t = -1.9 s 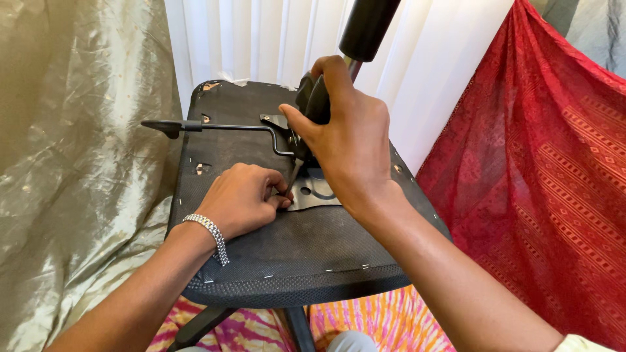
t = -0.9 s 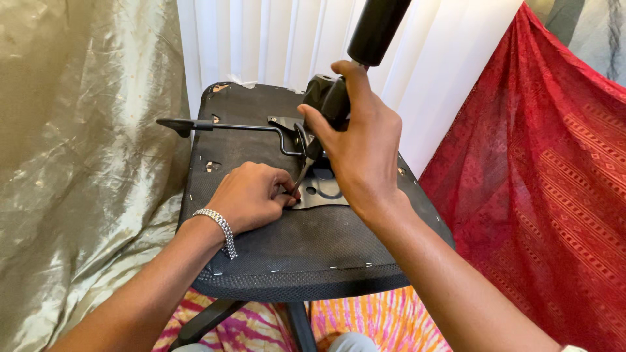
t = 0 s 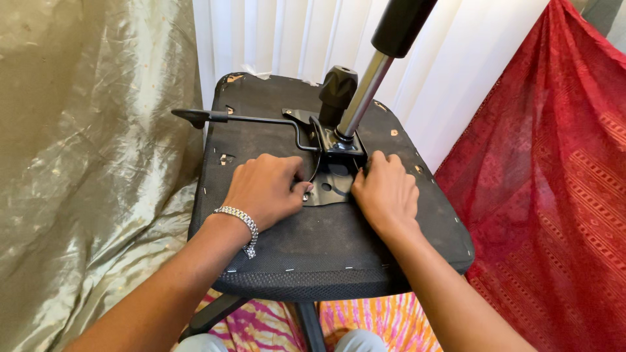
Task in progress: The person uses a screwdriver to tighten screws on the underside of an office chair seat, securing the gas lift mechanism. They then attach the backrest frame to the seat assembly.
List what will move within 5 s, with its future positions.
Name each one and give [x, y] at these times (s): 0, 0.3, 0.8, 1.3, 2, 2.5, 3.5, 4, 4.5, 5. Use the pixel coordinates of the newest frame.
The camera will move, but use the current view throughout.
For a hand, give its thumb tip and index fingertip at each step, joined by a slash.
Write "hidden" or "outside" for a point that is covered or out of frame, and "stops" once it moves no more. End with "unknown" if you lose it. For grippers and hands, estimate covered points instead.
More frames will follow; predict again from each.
black-handled screwdriver: [406, 211] [410, 219] [410, 220] [411, 222] [406, 242] [401, 257] [349, 179] [355, 181] [354, 190] [306, 213]
black chair seat with gas lift mechanism: [325, 184] [325, 184] [325, 184] [325, 184] [325, 184] [325, 184] [329, 178] [327, 177] [327, 177] [314, 165]
left hand: [307, 186]/[296, 181] [316, 185]/[297, 173] [312, 180]/[305, 172] [311, 182]/[304, 173] [311, 178]/[304, 177] [278, 135]/[282, 132] [223, 129]/[187, 138] [232, 135]/[208, 161] [232, 131]/[207, 157] [221, 131]/[204, 166]
right hand: [361, 170]/[376, 164] [361, 170]/[374, 170] [360, 169]/[372, 168] [365, 174]/[370, 171] [366, 174]/[370, 169] [362, 162]/[379, 154] [343, 122]/[354, 113] [341, 122]/[353, 111] [339, 133]/[367, 120] [278, 156]/[272, 145]

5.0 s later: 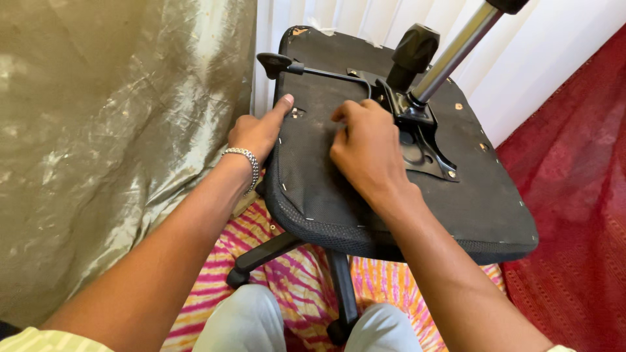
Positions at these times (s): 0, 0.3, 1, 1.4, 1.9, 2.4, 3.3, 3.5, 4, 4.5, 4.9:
black-handled screwdriver: [363, 192] [325, 204] [230, 234] [132, 323] hidden hidden hidden hidden [230, 203] [278, 185] [264, 184]
black chair seat with gas lift mechanism: [396, 145] [388, 141] [434, 133] stops
black loop armrest with silver trim: hidden hidden outside outside outside outside outside [16, 315] [81, 237] [191, 156] [208, 163]
left hand: [290, 98]/[264, 131] [287, 112]/[274, 149] [152, 176]/[162, 174] [14, 313]/[32, 317] outside outside [1, 349]/outside [35, 292]/[0, 312] [120, 197]/[77, 190] [181, 96]/[172, 111] [184, 101]/[187, 102]
right hand: [347, 131]/[342, 118] [317, 126]/[316, 108] [144, 184]/[146, 172] [13, 338]/[13, 316] outside outside [36, 255]/outside [81, 210]/[36, 177] [129, 166]/[140, 178] [176, 130]/[207, 141] [208, 149]/[252, 139]

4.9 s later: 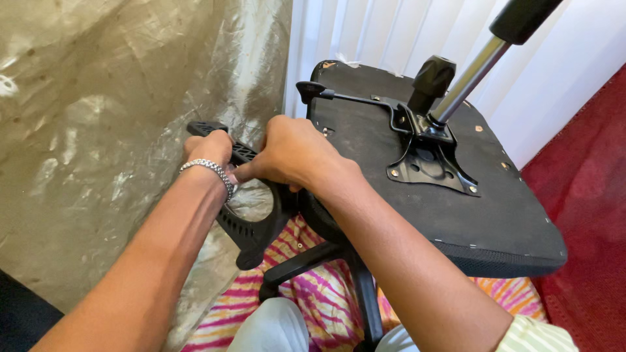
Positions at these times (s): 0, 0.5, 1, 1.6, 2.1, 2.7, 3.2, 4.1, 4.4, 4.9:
black-handled screwdriver: [290, 209] [275, 207] [261, 206] [275, 179] [295, 165] [375, 187] [385, 196] hidden hidden hidden
black chair seat with gas lift mechanism: [423, 163] [423, 163] [423, 163] [423, 163] [423, 163] [423, 163] [423, 163] [423, 163] [437, 163] [443, 171]
black loop armrest with silver trim: [245, 191] [219, 181] [201, 169] [228, 184] [264, 192] [283, 194] [303, 150] [310, 151] [307, 156] [310, 173]
left hand: [225, 138]/[227, 138] [214, 143]/[201, 148] [196, 134]/[189, 148] [202, 128]/[182, 156] [269, 146]/[251, 176] [298, 127]/[292, 148] [322, 107]/[322, 113] [334, 118]/[337, 125] [331, 123]/[336, 129] [336, 138]/[337, 145]
right hand: [245, 179]/[282, 170] [272, 147]/[265, 136] [225, 121]/[221, 132] [275, 93]/[276, 111] [276, 89]/[284, 109] [321, 131]/[347, 137] [319, 129]/[343, 142] [322, 127]/[341, 134] [327, 134]/[340, 137] [338, 153]/[354, 156]

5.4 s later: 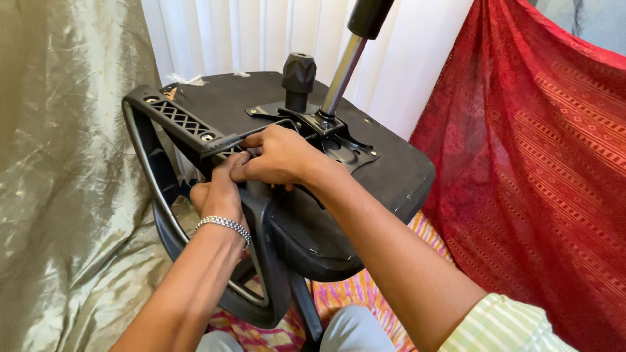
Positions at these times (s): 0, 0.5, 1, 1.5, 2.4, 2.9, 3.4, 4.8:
black-handled screwdriver: [315, 198] hidden hidden hidden hidden hidden hidden [407, 222]
black chair seat with gas lift mechanism: [303, 156] [313, 156] [319, 143] [306, 137] [310, 145] [306, 135] [313, 132] [308, 134]
black loop armrest with silver trim: [203, 200] [207, 200] [208, 189] [200, 185] [209, 187] [237, 194] [254, 195] [255, 200]
left hand: [239, 155]/[244, 164] [194, 155]/[200, 168] [202, 103]/[202, 131] [192, 100]/[199, 110] [205, 109]/[215, 118] [230, 133]/[228, 152] [219, 134]/[206, 164] [179, 112]/[171, 124]
right hand: [236, 175]/[246, 151] [239, 180]/[257, 150] [243, 169]/[258, 152] [229, 161]/[240, 139] [239, 161]/[257, 153] [296, 168]/[292, 153] [323, 163]/[307, 151] [355, 150]/[351, 158]

